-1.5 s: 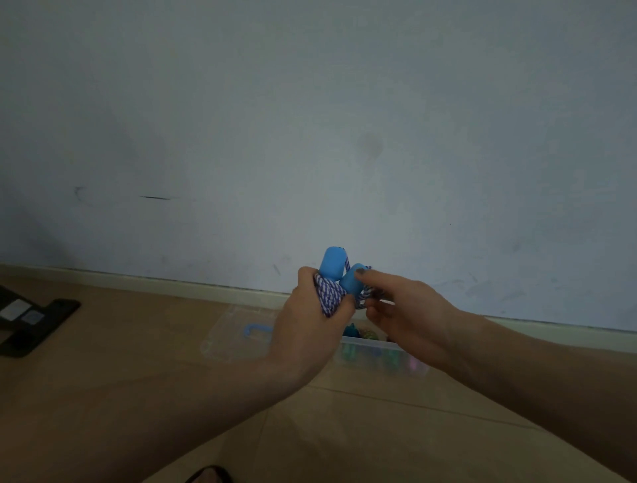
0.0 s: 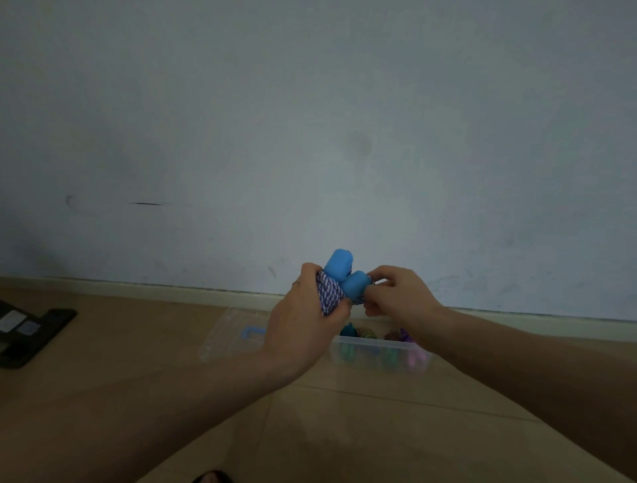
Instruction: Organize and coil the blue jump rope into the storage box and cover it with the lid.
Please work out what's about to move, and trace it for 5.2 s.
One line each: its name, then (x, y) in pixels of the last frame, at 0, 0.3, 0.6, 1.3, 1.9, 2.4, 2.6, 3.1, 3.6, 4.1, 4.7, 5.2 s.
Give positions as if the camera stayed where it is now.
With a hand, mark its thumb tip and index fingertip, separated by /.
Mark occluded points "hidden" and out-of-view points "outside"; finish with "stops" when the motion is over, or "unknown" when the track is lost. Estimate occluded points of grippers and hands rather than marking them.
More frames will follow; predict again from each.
blue-handled jump rope with striped cord: (335, 290) (331, 288) (327, 284) (326, 284) (329, 279) (327, 279) (331, 286) (334, 305) (326, 317) (345, 323) (384, 287) (377, 300)
left hand: (347, 297)/(328, 279) (348, 294)/(326, 280) (342, 291)/(320, 278) (341, 288)/(318, 275) (343, 285)/(319, 271) (344, 285)/(319, 270) (347, 292)/(323, 279) (354, 326)/(329, 306) (343, 333)/(324, 317) (362, 347)/(340, 322) (403, 317)/(377, 282) (389, 313)/(372, 296)
right hand: (369, 292)/(361, 285) (365, 291)/(358, 289) (366, 282)/(362, 284) (361, 284)/(352, 284) (360, 286)/(362, 282) (357, 272)/(362, 267) (360, 273)/(364, 263) (346, 295)/(348, 303) (362, 311)/(357, 294) (360, 316)/(368, 331) (395, 270)/(399, 275) (387, 286)/(389, 291)

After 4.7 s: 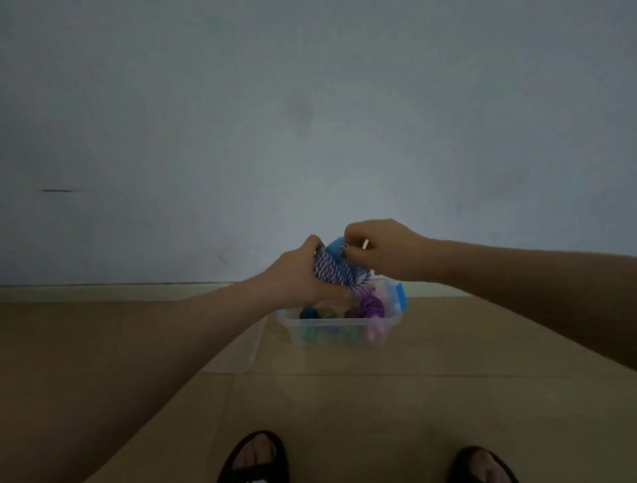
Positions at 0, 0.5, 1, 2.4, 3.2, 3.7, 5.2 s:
blue-handled jump rope with striped cord: (333, 266) (332, 288) (318, 312) (311, 312) stops
clear plastic lid with blue handle: (213, 337) (213, 337) (213, 337) (208, 331) (236, 284) (314, 273) (336, 300)
left hand: (354, 296)/(327, 260) (346, 290)/(329, 275) (336, 292)/(324, 298) (257, 330)/(250, 330) (234, 206)/(221, 217) (253, 256)/(258, 273) (288, 291)/(279, 304)
right hand: (343, 246)/(349, 251) (343, 263)/(346, 268) (332, 272)/(331, 276) (302, 285)/(303, 293) (306, 266)/(307, 288) (372, 272)/(371, 286) (389, 291)/(399, 296)

